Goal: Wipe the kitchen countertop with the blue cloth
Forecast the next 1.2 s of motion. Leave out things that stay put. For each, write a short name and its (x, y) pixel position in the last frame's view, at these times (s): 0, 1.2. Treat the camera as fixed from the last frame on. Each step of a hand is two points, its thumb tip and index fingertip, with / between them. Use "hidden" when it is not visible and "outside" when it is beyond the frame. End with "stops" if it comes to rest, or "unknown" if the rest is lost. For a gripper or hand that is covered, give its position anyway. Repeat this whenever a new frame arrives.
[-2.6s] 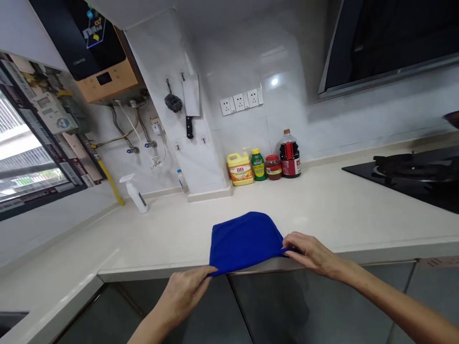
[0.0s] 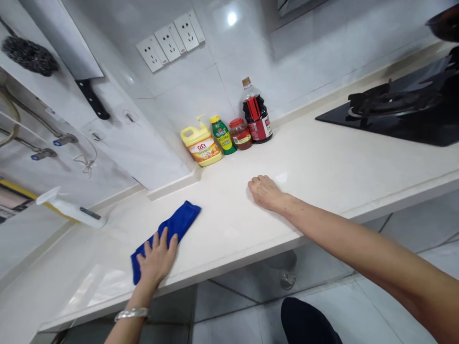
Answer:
right hand: (257, 191)/(252, 190) (264, 182)/(257, 184)

